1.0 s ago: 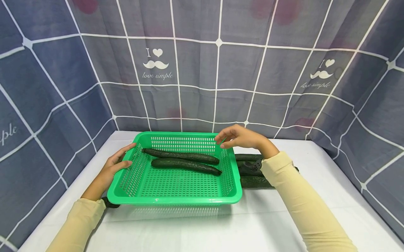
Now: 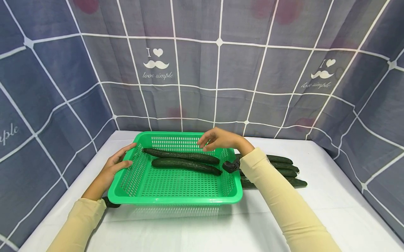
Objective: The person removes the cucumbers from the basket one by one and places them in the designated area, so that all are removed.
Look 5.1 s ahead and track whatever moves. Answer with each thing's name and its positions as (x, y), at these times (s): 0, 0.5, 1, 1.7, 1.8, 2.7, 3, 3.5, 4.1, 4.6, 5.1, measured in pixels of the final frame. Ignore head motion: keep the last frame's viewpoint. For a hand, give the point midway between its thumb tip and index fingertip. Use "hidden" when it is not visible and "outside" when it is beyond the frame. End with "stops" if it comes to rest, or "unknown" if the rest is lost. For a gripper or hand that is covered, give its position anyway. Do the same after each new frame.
dark green cucumber: (187, 165) (187, 165) (187, 165) (187, 165) (187, 165) (187, 165) (187, 165) (186, 163) (187, 155) (186, 151) (186, 144)
right hand: (199, 149) (194, 152) (190, 155) (186, 159) (186, 160) (187, 166) (186, 167) (185, 164) (182, 156) (184, 151) (184, 144)

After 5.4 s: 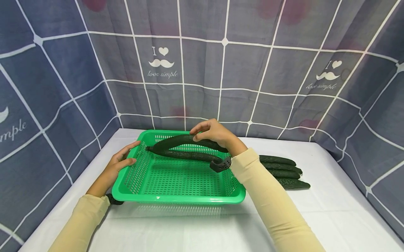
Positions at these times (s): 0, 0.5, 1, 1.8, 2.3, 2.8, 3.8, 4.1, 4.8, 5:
dark green cucumber: (191, 139) (199, 135) (213, 136) (238, 147) (252, 157) (261, 169) (286, 179) (288, 180) (279, 187) (278, 187)
right hand: (190, 138) (202, 134) (218, 136) (248, 148) (263, 158) (274, 172) (303, 183) (306, 185) (284, 190) (282, 191)

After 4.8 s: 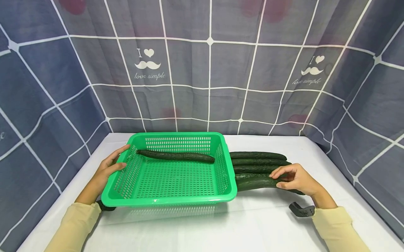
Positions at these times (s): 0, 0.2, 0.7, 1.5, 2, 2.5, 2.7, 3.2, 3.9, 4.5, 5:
right hand: (275, 185) (273, 186) (272, 187) (262, 190) (262, 189) (259, 176) (257, 173) (245, 166) (226, 154) (211, 148) (203, 146)

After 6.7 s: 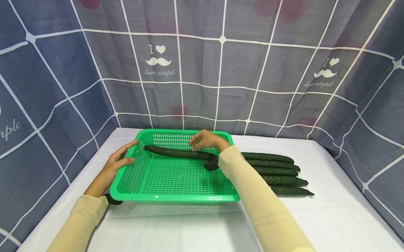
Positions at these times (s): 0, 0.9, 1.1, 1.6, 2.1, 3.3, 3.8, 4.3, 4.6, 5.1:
dark green cucumber: (182, 154) (182, 154) (183, 154) (183, 155) (182, 156) (183, 144) (184, 138) (186, 138) (189, 139) (199, 142)
right hand: (188, 148) (191, 155) (190, 157) (189, 159) (187, 160) (187, 145) (188, 140) (191, 138) (197, 138) (211, 143)

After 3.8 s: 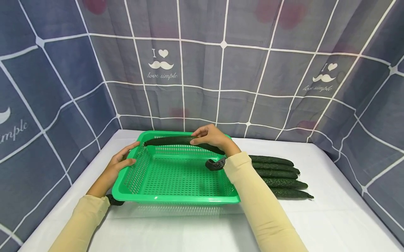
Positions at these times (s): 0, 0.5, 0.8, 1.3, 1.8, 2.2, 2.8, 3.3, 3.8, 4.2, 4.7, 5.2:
dark green cucumber: (185, 140) (188, 140) (190, 141) (200, 144) (215, 151) (223, 156) (239, 163) (258, 169) (277, 178) (286, 187) (285, 192) (279, 195)
right hand: (189, 142) (193, 140) (198, 140) (212, 144) (228, 152) (240, 159) (259, 167) (279, 173) (299, 182) (311, 188) (309, 196) (297, 198)

